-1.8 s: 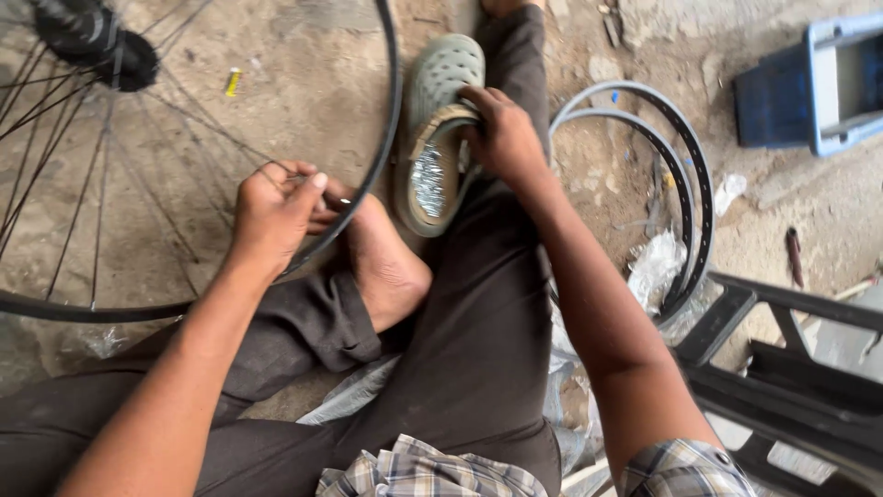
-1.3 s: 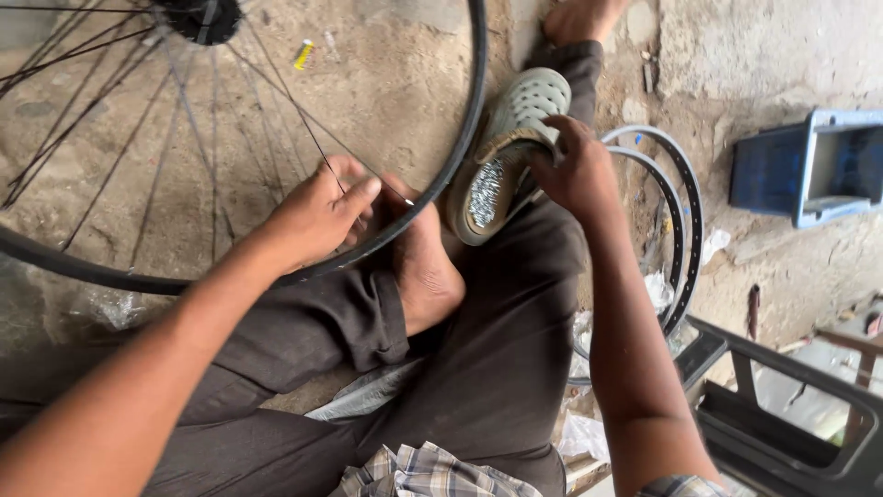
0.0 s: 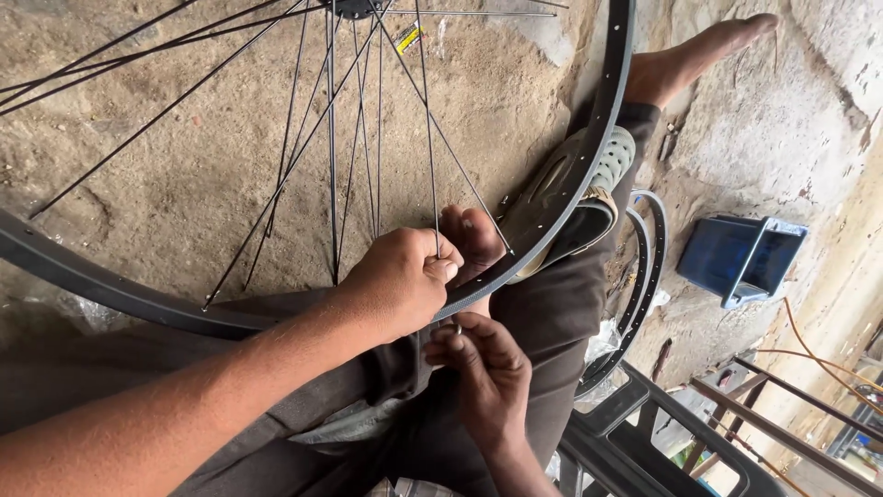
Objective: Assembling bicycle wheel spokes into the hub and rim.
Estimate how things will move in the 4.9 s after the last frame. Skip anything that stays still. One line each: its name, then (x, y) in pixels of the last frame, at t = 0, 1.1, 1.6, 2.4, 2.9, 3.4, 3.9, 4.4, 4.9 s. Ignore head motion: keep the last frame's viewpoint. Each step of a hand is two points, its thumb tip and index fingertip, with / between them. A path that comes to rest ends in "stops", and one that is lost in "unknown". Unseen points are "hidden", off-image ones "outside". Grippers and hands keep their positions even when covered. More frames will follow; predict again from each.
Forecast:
black spoked bicycle wheel: (331, 55) (326, 60) (320, 57) (311, 23) (322, 33) (324, 32) (328, 30) (326, 25) (327, 18)
small silver spoke nipple: (457, 329) (460, 309) hidden hidden hidden hidden hidden (446, 303) hidden
left hand: (456, 263)/(454, 271) (461, 262)/(459, 275) (453, 264)/(430, 271) (454, 290)/(432, 278) (461, 270)/(445, 275) (465, 274)/(447, 281) (466, 274)/(448, 282) (474, 279)/(437, 282) (462, 280)/(429, 289)
right hand: (456, 338)/(451, 315) (454, 314)/(466, 310) (441, 298)/(441, 290) (441, 298)/(443, 287) (448, 298)/(449, 289) (450, 300)/(449, 289) (450, 301)/(453, 290) (447, 302)/(451, 286) (440, 300)/(444, 289)

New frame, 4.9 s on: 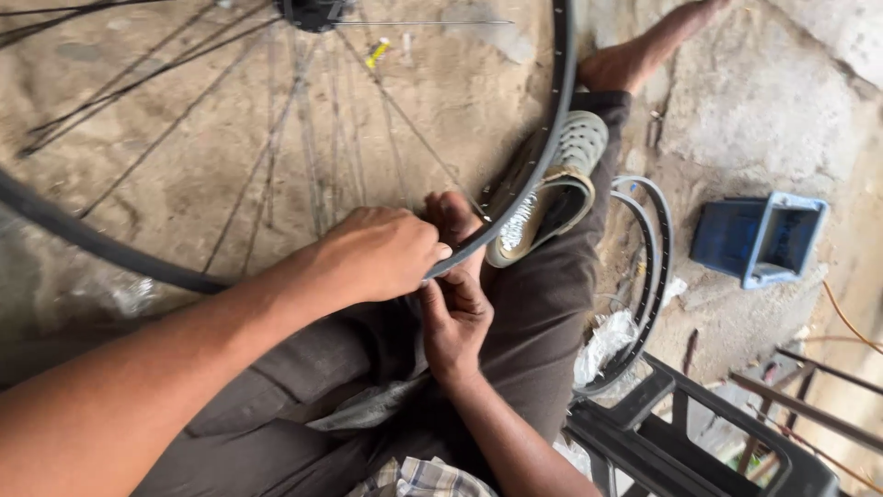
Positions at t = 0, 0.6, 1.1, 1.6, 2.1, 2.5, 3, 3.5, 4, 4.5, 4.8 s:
black spoked bicycle wheel: (297, 41) (302, 41) (295, 0) outside (350, 15) outside (349, 4) outside outside (359, 8) (388, 57)
left hand: (439, 253)/(412, 266) (439, 252)/(414, 257) (443, 262)/(410, 266) (357, 293)/(321, 297) (332, 174)/(337, 166) (381, 109)/(386, 110) (383, 141)/(375, 125) (377, 134)/(378, 128) (365, 113)/(377, 118) (446, 179)/(448, 176) (461, 207)/(467, 192)
right hand: (424, 277)/(428, 268) (415, 280)/(418, 267) (491, 263)/(496, 228) (431, 325)/(413, 303) (429, 183)/(427, 140) (439, 120)/(436, 123) outside/(399, 5) (445, 12)/outside (508, 84)/(484, 85) (511, 304)/(502, 276) (565, 260)/(559, 242)

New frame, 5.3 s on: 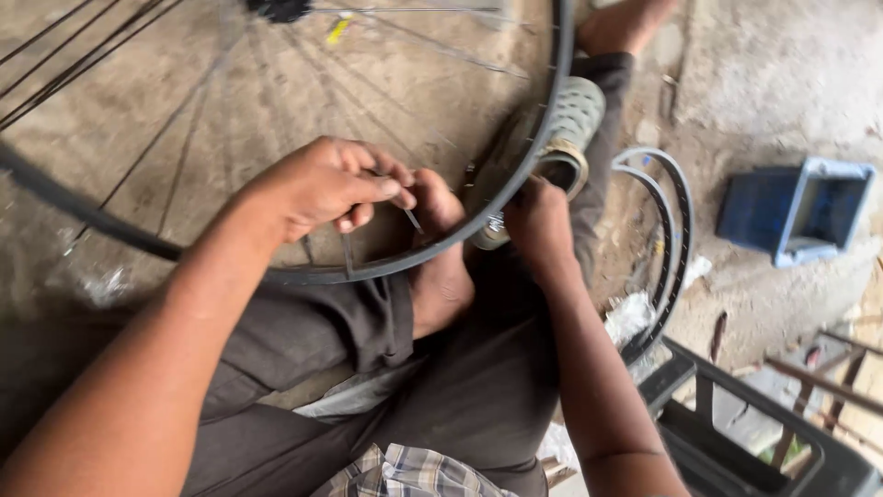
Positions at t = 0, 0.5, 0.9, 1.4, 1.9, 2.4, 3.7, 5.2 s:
black spoked bicycle wheel: (276, 34) (252, 43) (263, 42) (278, 58) (263, 64) (264, 67) (269, 6) outside
small silver spoke nipple: hidden hidden hidden (382, 336) (414, 278) (418, 273) hidden hidden
left hand: (390, 183)/(402, 183) (384, 191)/(391, 195) (389, 200)/(394, 206) (390, 211)/(395, 216) (411, 231)/(412, 239) (408, 238)/(406, 249) (410, 235)/(396, 240) (429, 210)/(418, 219)
right hand: (505, 196)/(501, 184) (504, 210)/(509, 204) (387, 323)/(382, 303) (389, 342)/(391, 340) (420, 289)/(416, 281) (420, 271)/(430, 270) (498, 189)/(497, 180) (447, 279)/(443, 268)

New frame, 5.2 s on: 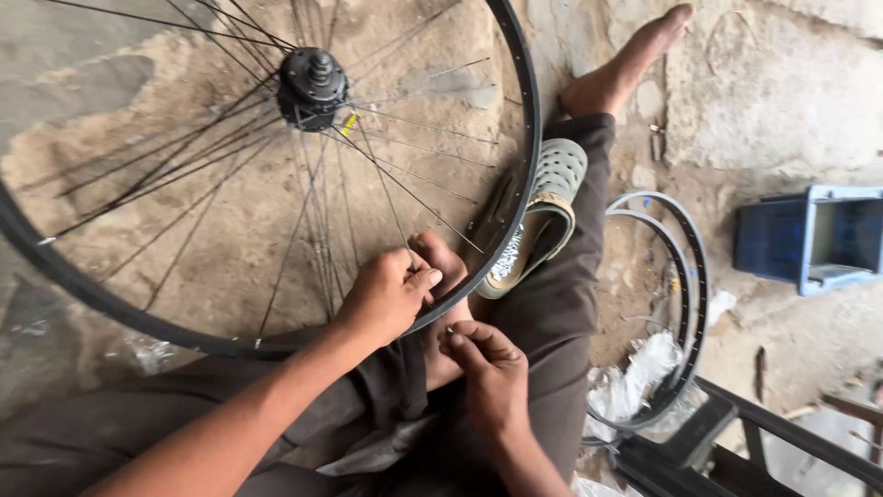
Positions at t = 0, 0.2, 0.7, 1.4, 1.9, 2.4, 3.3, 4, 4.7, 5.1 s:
black spoked bicycle wheel: (301, 94) (304, 97) (303, 94) (294, 94) (290, 83) (310, 91) (298, 91) (308, 97) (302, 112) (294, 112)
small silver spoke nipple: (448, 331) (449, 315) (439, 316) hidden hidden hidden hidden hidden hidden hidden
left hand: (438, 272)/(429, 280) (437, 272)/(427, 279) (437, 269)/(425, 274) (435, 267)/(424, 270) (433, 282)/(421, 271) (436, 294)/(417, 273) (429, 292)/(413, 271) (371, 318)/(364, 293) (323, 328)/(329, 299) (316, 334)/(311, 301)
right hand: (460, 334)/(455, 325) (450, 320)/(455, 316) (440, 317)/(448, 320) (438, 316)/(445, 315) (435, 312)/(436, 309) (437, 321)/(438, 317) (430, 189)/(430, 159) (452, 334)/(444, 300) (416, 343)/(414, 326) (399, 353)/(397, 336)

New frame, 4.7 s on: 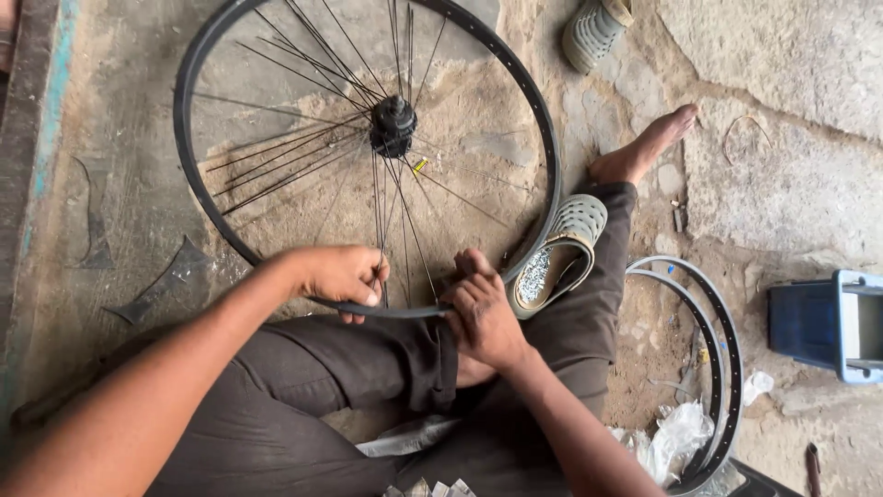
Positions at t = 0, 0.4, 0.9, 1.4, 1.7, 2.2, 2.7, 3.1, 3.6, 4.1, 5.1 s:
black spoked bicycle wheel: (379, 138) (374, 138) (382, 136) (381, 130) (380, 126) (380, 124) (380, 125) (383, 124) (369, 124) (372, 145) (362, 170)
left hand: (375, 299)/(382, 282) (370, 302)/(369, 281) (383, 236)/(355, 237) (422, 194)/(405, 185) (418, 201)/(405, 190) (417, 200)/(407, 188) (415, 206)/(404, 191) (417, 207)/(406, 191) (426, 195)/(413, 188) (446, 230)/(450, 217) (470, 237)/(478, 244)
right hand: (446, 313)/(445, 296) (432, 323)/(431, 306) (441, 193)/(435, 195) (419, 103)/(419, 115) (408, 112)/(408, 118) (416, 121)/(409, 126) (414, 108)/(409, 114) (417, 103)/(416, 105) (513, 198)/(507, 203) (551, 261)/(547, 251) (518, 273)/(523, 270)

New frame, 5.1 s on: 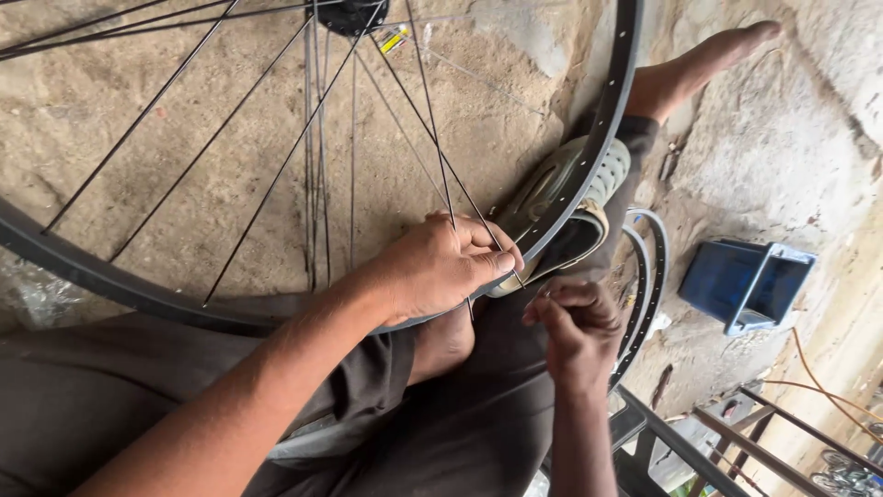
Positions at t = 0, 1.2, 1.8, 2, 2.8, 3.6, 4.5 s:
black spoked bicycle wheel: (324, 55) (319, 63) (324, 54) (325, 53) (325, 48) outside (412, 42)
small silver spoke nipple: (545, 293) (513, 288) (503, 268) (501, 268) hidden hidden hidden
left hand: (507, 257)/(512, 263) (488, 236)/(489, 245) (491, 240)/(491, 253) (492, 241)/(490, 254) (497, 261)/(483, 258) (498, 262)/(482, 256) (459, 264)/(446, 270)
right hand: (544, 302)/(554, 303) (524, 294)/(522, 279) (511, 289)/(529, 282) (507, 284)/(525, 277) (525, 276)/(529, 265) (530, 240)/(530, 227) (519, 252)/(526, 240)

